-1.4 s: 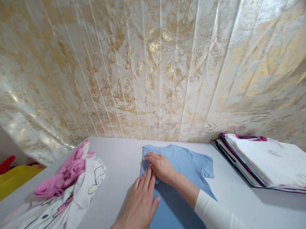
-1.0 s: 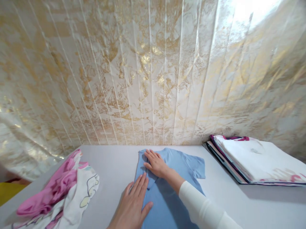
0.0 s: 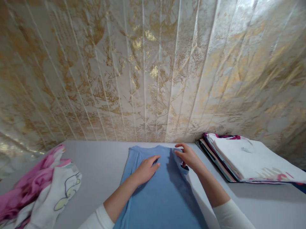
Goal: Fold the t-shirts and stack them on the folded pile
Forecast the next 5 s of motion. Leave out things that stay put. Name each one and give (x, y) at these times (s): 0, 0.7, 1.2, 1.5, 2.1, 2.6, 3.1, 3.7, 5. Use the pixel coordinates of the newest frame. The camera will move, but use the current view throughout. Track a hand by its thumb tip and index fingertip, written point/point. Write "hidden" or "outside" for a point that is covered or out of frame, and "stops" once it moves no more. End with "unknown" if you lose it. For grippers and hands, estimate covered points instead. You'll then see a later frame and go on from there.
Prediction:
light blue t-shirt: (160, 184) (152, 194) (149, 194) (148, 196) (150, 197) (148, 196) (146, 199) (145, 200) (146, 203)
left hand: (159, 164)/(161, 157) (155, 160)/(156, 148) (151, 154)/(153, 148) (150, 158)/(154, 151) (144, 180)/(145, 164) (141, 197)/(145, 175) outside outside outside
right hand: (174, 151)/(174, 148) (191, 217)/(185, 204) outside/(177, 221) (182, 215)/(173, 214) (183, 216)/(160, 214) (169, 182)/(162, 188) (164, 181)/(163, 190) (164, 181)/(163, 190) outside

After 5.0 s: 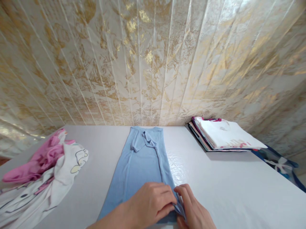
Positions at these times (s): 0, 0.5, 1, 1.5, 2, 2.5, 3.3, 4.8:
light blue t-shirt: (143, 165) (144, 166) (143, 165) (148, 164) (146, 155) (147, 147) (145, 143) (144, 145)
left hand: (174, 209)/(174, 208) outside/(171, 220) (169, 220)/(170, 217) (141, 173)/(142, 158) (141, 162)/(136, 148) (142, 149)/(139, 139) (153, 159)/(160, 156) (153, 165)/(166, 165)
right hand: (185, 218)/(172, 195) (195, 211)/(180, 208) (155, 147)/(155, 139) (155, 148)/(156, 139) (150, 152)/(156, 141) (155, 138)/(154, 133) (164, 158)/(158, 156) (169, 166)/(164, 154)

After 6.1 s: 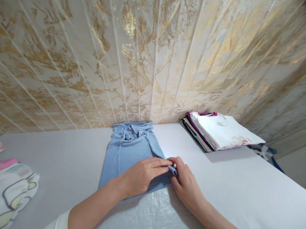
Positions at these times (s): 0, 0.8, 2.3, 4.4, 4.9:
light blue t-shirt: (134, 155) (134, 156) (133, 160) (132, 164) (138, 160)
left hand: (156, 176)/(173, 174) (152, 177)/(159, 184) (159, 196)/(167, 190) (164, 189)/(171, 185) (138, 135)/(137, 135)
right hand: (177, 178)/(168, 165) (178, 182)/(169, 185) (155, 146)/(148, 140) (147, 142)/(142, 135) (155, 130)/(147, 128)

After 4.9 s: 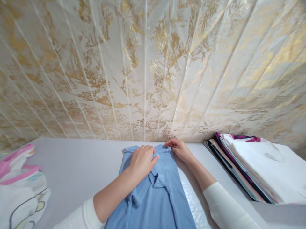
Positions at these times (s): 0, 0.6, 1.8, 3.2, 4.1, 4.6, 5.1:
light blue t-shirt: (153, 190) (154, 189) (152, 191) (151, 192) (147, 203) (149, 196) (147, 199)
left hand: (156, 155)/(155, 155) (157, 153)/(157, 154) (175, 179)/(175, 163) (175, 180)/(170, 159) (135, 162)/(146, 160) (133, 167)/(138, 163) (129, 161)/(139, 155)
right hand: (175, 151)/(165, 147) (174, 149)/(166, 145) (173, 148)/(169, 146) (173, 147)/(169, 147) (153, 186)/(147, 173) (165, 175)/(156, 164) (156, 178)/(147, 174)

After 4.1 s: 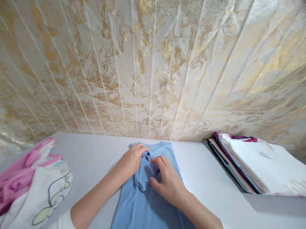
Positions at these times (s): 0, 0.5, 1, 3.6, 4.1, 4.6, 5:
left hand: (140, 154)/(150, 153) (139, 159)/(143, 156) (135, 154)/(143, 149) (134, 153)/(141, 149) (137, 154)/(141, 154) (136, 155)/(144, 153) (139, 157)/(144, 152)
right hand: (156, 175)/(151, 163) (166, 166)/(159, 157) (159, 169)/(151, 165) unknown

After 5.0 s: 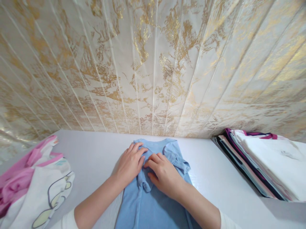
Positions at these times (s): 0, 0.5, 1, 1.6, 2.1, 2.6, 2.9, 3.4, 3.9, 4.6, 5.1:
left hand: (142, 155)/(147, 151) (133, 180)/(148, 171) (138, 179)/(142, 178) (134, 177)/(143, 168) (137, 181)/(138, 183) (129, 175)/(140, 167) (131, 150)/(139, 146) (134, 139)/(136, 141) (136, 142)/(141, 143) (134, 182)/(142, 177) (134, 191)/(144, 188)
right hand: (152, 171)/(145, 167) (157, 174)/(144, 166) (149, 188)/(143, 175) (151, 178)/(142, 175) (157, 176)/(145, 179) (156, 176)/(145, 181) (152, 180)/(142, 184) (151, 179)/(140, 181) (148, 179)/(140, 180) (145, 184)/(145, 181) (151, 180)/(151, 182)

